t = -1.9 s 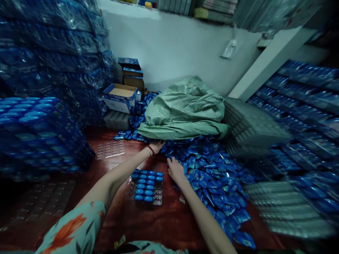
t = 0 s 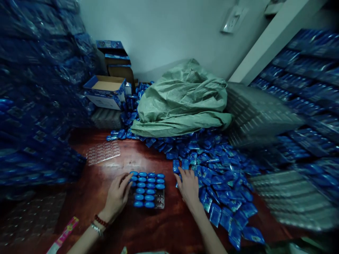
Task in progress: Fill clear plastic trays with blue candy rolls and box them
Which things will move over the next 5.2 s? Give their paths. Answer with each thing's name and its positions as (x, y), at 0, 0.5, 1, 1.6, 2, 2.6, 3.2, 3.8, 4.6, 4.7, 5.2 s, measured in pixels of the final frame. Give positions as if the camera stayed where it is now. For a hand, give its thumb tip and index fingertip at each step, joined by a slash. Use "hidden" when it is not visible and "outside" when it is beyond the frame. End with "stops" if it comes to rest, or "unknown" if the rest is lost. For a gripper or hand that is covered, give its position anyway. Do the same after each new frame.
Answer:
clear plastic tray: (147, 191) (147, 191) (147, 191) (147, 189) (146, 189) (156, 195) (151, 215) (149, 210) stops
pile of blue candy rolls: (220, 180) (220, 180) (220, 180) (220, 180) (220, 180) (220, 180) (214, 176) (198, 160) (180, 160) stops
blue candy roll: hidden (169, 150) (114, 188) (131, 186) (130, 185) hidden hidden (133, 209) stops
blue candy roll: (176, 167) (182, 169) (162, 195) (159, 185) (158, 184) (166, 207) stops
blue candy roll: hidden hidden hidden hidden hidden hidden (253, 223) (251, 221) (251, 221) (248, 213) hidden
left hand: (131, 182)/(137, 173) (171, 155)/(173, 152) (113, 190)/(114, 179) (128, 202)/(135, 197) (128, 201)/(135, 191) (150, 187)/(151, 175) (145, 203)/(150, 188) (168, 190)/(174, 160) (138, 182)/(132, 160) (137, 183)/(131, 161) (141, 182)/(141, 164)
right hand: (175, 174)/(176, 167) (183, 173)/(181, 167) (171, 200)/(165, 193) (164, 196)/(157, 195) (166, 196)/(162, 185) (171, 169)/(174, 159) (220, 222)/(239, 210) (176, 187)/(190, 171) (209, 197)/(219, 187) (229, 205)/(246, 201) (166, 175)/(167, 163)

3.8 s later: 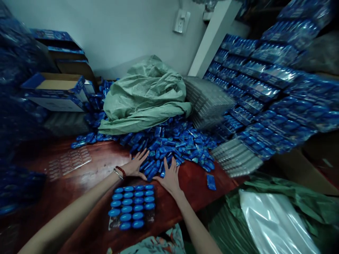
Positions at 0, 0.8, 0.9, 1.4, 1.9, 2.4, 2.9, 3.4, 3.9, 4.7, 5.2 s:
pile of blue candy rolls: (169, 147) (153, 150) (153, 150) (151, 148) (150, 153) stops
blue candy roll: hidden hidden hidden hidden hidden hidden (110, 167) (96, 246) (114, 224) (113, 212) (113, 212)
blue candy roll: hidden hidden hidden hidden hidden hidden (130, 160) (149, 205) (149, 209) (147, 208) (147, 208)
left hand: (148, 181)/(149, 152) (117, 182)/(106, 163) (116, 184)/(105, 164) (119, 181)/(116, 164) (123, 175)/(123, 162) (112, 176)/(118, 165) (109, 173)/(112, 163) (92, 252)/(89, 247) (108, 239)/(117, 228) (110, 186)/(107, 182) (114, 183)/(109, 176)
right hand: (155, 176)/(165, 158) (182, 175)/(188, 165) (197, 176)/(208, 169) (144, 168)/(144, 157) (141, 166)/(130, 163) (143, 161)/(139, 160) (137, 165)/(131, 157) (155, 206)/(151, 204) (155, 214)/(145, 213) (139, 175)/(132, 175) (128, 169)/(123, 168)

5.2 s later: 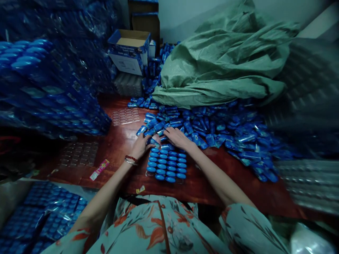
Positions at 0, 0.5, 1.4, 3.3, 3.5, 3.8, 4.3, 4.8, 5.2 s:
clear plastic tray: (167, 166) (167, 166) (167, 166) (118, 146) (114, 146) (114, 145) (114, 145) (114, 145) (109, 149)
clear plastic tray: (78, 155) (78, 155) (78, 155) (78, 155) (78, 155) (81, 165) (128, 178) (159, 169) (157, 167)
clear plastic tray: (126, 116) (126, 116) (126, 116) (126, 116) (126, 116) (124, 117) (164, 122) (191, 164) (193, 165)
blue candy roll: (149, 133) (130, 165) (150, 173) hidden hidden hidden hidden hidden hidden
blue candy roll: (163, 132) (208, 178) (180, 181) hidden hidden hidden hidden hidden hidden
left hand: (154, 144)/(151, 137) (131, 165)/(128, 162) (150, 182)/(156, 179) (93, 149)/(96, 144) (86, 153)/(87, 148) (92, 166)/(93, 165) (133, 198)/(135, 183) (161, 159)/(160, 152) (126, 156)/(132, 144)
right hand: (168, 138)/(164, 136) (208, 177)/(209, 169) (185, 190)/(177, 185) unknown

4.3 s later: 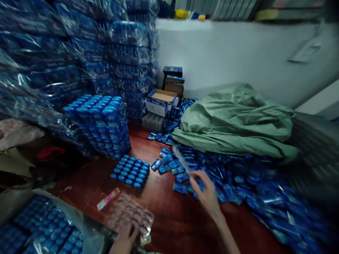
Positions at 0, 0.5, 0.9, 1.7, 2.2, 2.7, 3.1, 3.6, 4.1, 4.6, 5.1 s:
clear plastic tray: (130, 173) (130, 173) (126, 176) (96, 171) stops
clear plastic tray: (130, 217) (171, 215) (168, 212) (171, 208) (167, 209) (169, 214) (169, 214) (169, 214) (170, 218) (168, 217) (166, 218)
clear plastic tray: (183, 162) (208, 219) (210, 222) (206, 214) (227, 224) (229, 233) stops
blue candy roll: (181, 188) (181, 188) (181, 188) (181, 188) (181, 188) (184, 185) (189, 200) (178, 204) (173, 203) stops
blue candy roll: hidden hidden hidden hidden hidden hidden (166, 172) (164, 195) (169, 201) (164, 191) (159, 177)
left hand: (132, 252)/(138, 228) (176, 203)/(175, 193) (139, 188)/(147, 177) (164, 212)/(170, 198) (163, 209)/(161, 191) (166, 180)/(165, 173) (162, 172)/(168, 169) (159, 195)/(163, 191) (164, 206)/(166, 205) (161, 184)/(162, 181) (157, 171)/(156, 169)
right hand: (190, 179)/(188, 175) (208, 239)/(210, 225) (198, 225)/(195, 213) (199, 230)/(196, 217) (215, 219)/(212, 210) (186, 189)/(184, 183) (195, 200)/(191, 194) (179, 207)/(178, 202) (178, 208)/(174, 204) (176, 205)/(175, 202) (175, 207)/(173, 203)

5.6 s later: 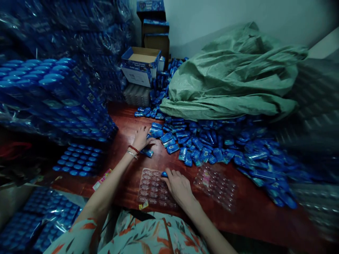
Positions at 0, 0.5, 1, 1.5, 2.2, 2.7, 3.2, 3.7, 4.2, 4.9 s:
clear plastic tray: (158, 188) (158, 188) (160, 188) (160, 189) (159, 188) (157, 191) (167, 188) (169, 186) (169, 186) (168, 184)
blue candy roll: (165, 174) (167, 173) (167, 174) (167, 174) (167, 173) (163, 174) (175, 168) stops
blue candy roll: (148, 152) (148, 152) (148, 152) (148, 156) (149, 163) (156, 174) (164, 173) (166, 164) stops
blue candy roll: hidden (175, 148) (173, 149) (173, 149) (173, 149) (173, 149) (173, 149) (173, 147) (162, 149) (154, 180)
blue candy roll: hidden hidden hidden hidden (183, 154) (183, 154) (183, 154) (182, 156) (187, 154) (173, 179)
blue candy roll: hidden hidden (160, 144) (163, 146) (147, 152) stops
left hand: (153, 137)/(151, 128) (174, 147)/(175, 146) (154, 140)/(157, 141) (164, 147)/(168, 143) (147, 162)/(147, 157) (149, 178)/(157, 174) (159, 174)/(162, 166) (170, 149)/(168, 146) (160, 151)/(160, 149) (147, 184)/(154, 177)
right hand: (164, 177)/(166, 173) (170, 177)/(172, 174) (176, 175)/(176, 173) (175, 174)/(175, 173) (167, 177)/(164, 171) (168, 179)/(161, 172) (175, 169)/(173, 162) (183, 159)/(188, 157) (183, 158)/(184, 153) (181, 186)/(171, 178)

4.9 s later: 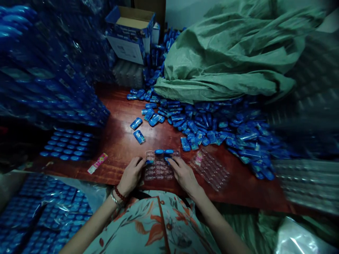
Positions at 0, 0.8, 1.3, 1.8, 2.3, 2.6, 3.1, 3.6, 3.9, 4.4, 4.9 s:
clear plastic tray: (163, 165) (161, 164) (162, 162) (161, 160) (159, 160) (159, 160) (162, 160) (163, 160) (161, 161) (161, 157) (157, 158)
blue candy roll: (149, 162) (159, 154) (160, 152) (160, 151) stops
blue candy roll: (168, 160) (166, 158) (168, 156) (168, 153) stops
blue candy roll: (139, 137) (139, 137) (139, 137) (139, 137) (140, 136) (137, 140) (155, 156) (159, 154) (158, 156) (157, 153) (157, 153)
blue candy roll: hidden (194, 142) (194, 142) (194, 142) (192, 141) (195, 142) (169, 160) (167, 156) stops
left hand: (142, 166)/(149, 159) (154, 158)/(162, 155) (154, 160)/(161, 155) (159, 157)/(164, 152) (143, 134)/(137, 125) (138, 139)/(137, 135) (149, 160)/(154, 155) (152, 158)/(159, 153) (154, 161)/(159, 159) (148, 144)/(150, 140) (138, 129)/(137, 122)
right hand: (175, 166)/(166, 159) (167, 161)/(163, 156) (171, 160)/(165, 155) (171, 157)/(168, 150) (192, 144)/(195, 140) (193, 147)/(195, 139) (175, 163)/(168, 158) (171, 159)/(166, 155) (171, 161)/(164, 156) (176, 159)/(174, 150) (184, 151)/(185, 149)

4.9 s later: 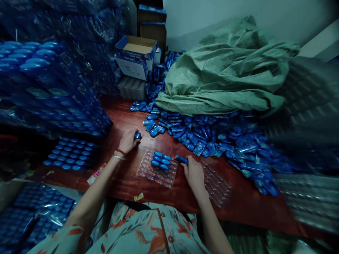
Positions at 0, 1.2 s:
blue candy roll: (137, 135) (157, 169)
blue candy roll: (182, 160) (166, 170)
left hand: (139, 139)/(138, 132) (153, 177)/(161, 171)
right hand: (184, 163)/(185, 160) (165, 179)/(161, 172)

